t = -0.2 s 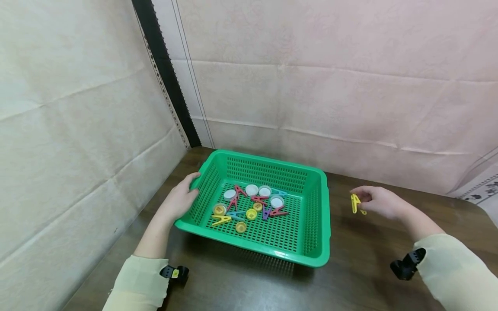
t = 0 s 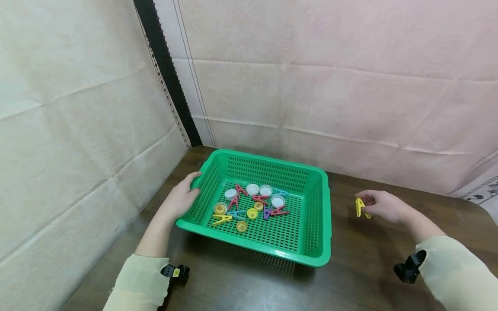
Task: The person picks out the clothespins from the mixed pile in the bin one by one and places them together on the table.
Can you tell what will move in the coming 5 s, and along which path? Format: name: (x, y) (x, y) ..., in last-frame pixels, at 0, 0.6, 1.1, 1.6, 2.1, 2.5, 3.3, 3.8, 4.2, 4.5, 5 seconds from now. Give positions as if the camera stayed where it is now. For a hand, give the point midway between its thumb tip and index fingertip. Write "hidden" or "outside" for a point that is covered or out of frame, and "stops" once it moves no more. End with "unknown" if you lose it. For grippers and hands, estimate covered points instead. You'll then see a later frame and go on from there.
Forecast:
right hand: (356, 204) (358, 211) (360, 213) (359, 211) (359, 211) (359, 211) (361, 206) (357, 187) (343, 178) (327, 172) (319, 169)

